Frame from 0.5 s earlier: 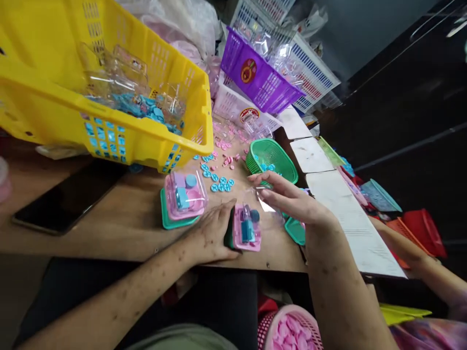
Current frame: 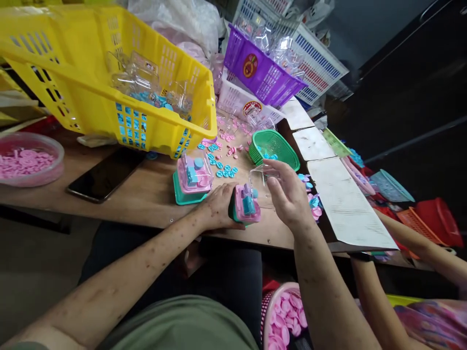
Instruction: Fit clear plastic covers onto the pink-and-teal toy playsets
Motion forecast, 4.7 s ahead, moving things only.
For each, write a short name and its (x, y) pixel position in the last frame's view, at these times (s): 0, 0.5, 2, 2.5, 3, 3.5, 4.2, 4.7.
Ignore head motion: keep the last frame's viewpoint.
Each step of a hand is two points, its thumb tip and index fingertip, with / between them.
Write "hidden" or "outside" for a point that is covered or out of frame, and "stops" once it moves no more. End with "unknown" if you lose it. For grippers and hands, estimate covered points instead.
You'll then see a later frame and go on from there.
pink-and-teal toy playset: (246, 204) (245, 203) (243, 203) (244, 205) (236, 199) (194, 181) stops
pink-and-teal toy playset: (314, 206) (314, 206) (314, 206) (314, 206) (314, 206) (316, 203) (254, 205) (261, 205)
clear plastic cover: (263, 183) (249, 197) (243, 196) (244, 201) (242, 193) (197, 174) stops
left hand: (243, 228)/(241, 186) (243, 228)/(241, 187) (242, 229)/(240, 190) (243, 230)/(241, 190) (213, 198)/(203, 176) (215, 235)/(207, 247) (256, 235)/(251, 190) (263, 229)/(260, 195)
right hand: (258, 178)/(257, 164) (244, 193)/(241, 175) (242, 196)/(237, 179) (246, 195)/(243, 178) (243, 180)/(243, 172) (299, 197)/(299, 192) (263, 139)/(258, 140) (221, 122)/(229, 112)

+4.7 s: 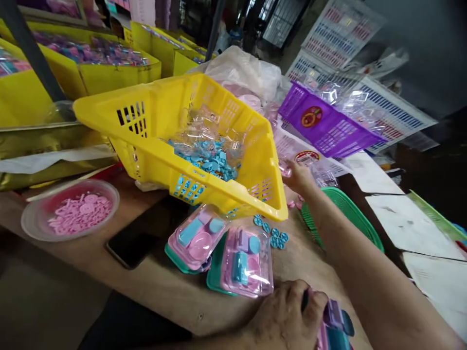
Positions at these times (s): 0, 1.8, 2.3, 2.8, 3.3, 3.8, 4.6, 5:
pink-and-teal toy playset: (332, 328) hidden hidden outside outside outside outside outside

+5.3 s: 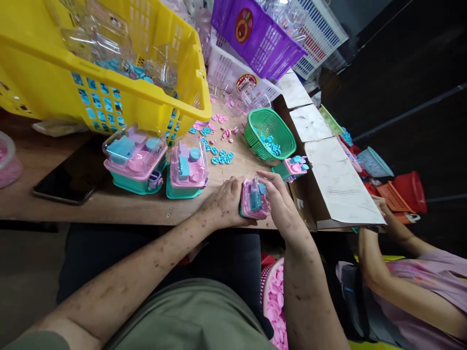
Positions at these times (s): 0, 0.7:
right hand: (264, 184)/(256, 174) (261, 180)/(258, 164)

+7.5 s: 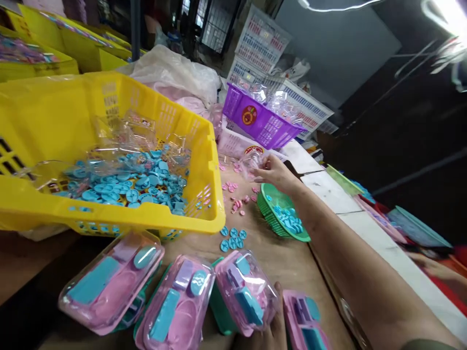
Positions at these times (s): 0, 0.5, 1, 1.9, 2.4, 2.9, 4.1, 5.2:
pink-and-teal toy playset: (305, 323) (296, 331) (296, 330) (299, 328) (301, 330) (300, 343) (300, 343) (306, 341)
clear plastic cover: (253, 163) (411, 342) outside outside outside outside (315, 347) (317, 342)
left hand: outside/(271, 287) outside/(279, 287) outside/(282, 291) outside/(278, 290) outside/(281, 292) outside/(282, 293) outside/(287, 297) outside/(288, 300)
right hand: (246, 171)/(262, 167) outside/(367, 289) outside/(356, 335) outside/(323, 318) outside/(317, 312) (316, 344)/(291, 302) (308, 340)/(279, 307) (309, 330)/(283, 303)

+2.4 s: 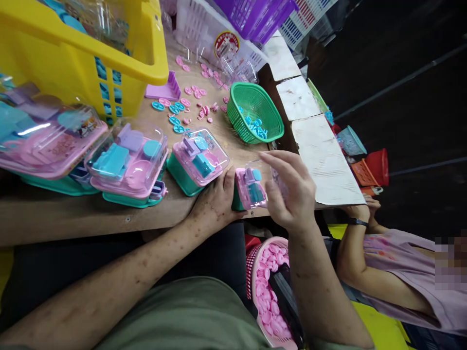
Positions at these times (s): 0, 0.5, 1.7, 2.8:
clear plastic cover: (271, 185) (258, 184) stops
right hand: (270, 180)/(258, 155) (255, 181)/(240, 157) (251, 182)/(231, 163) (253, 178)/(237, 167)

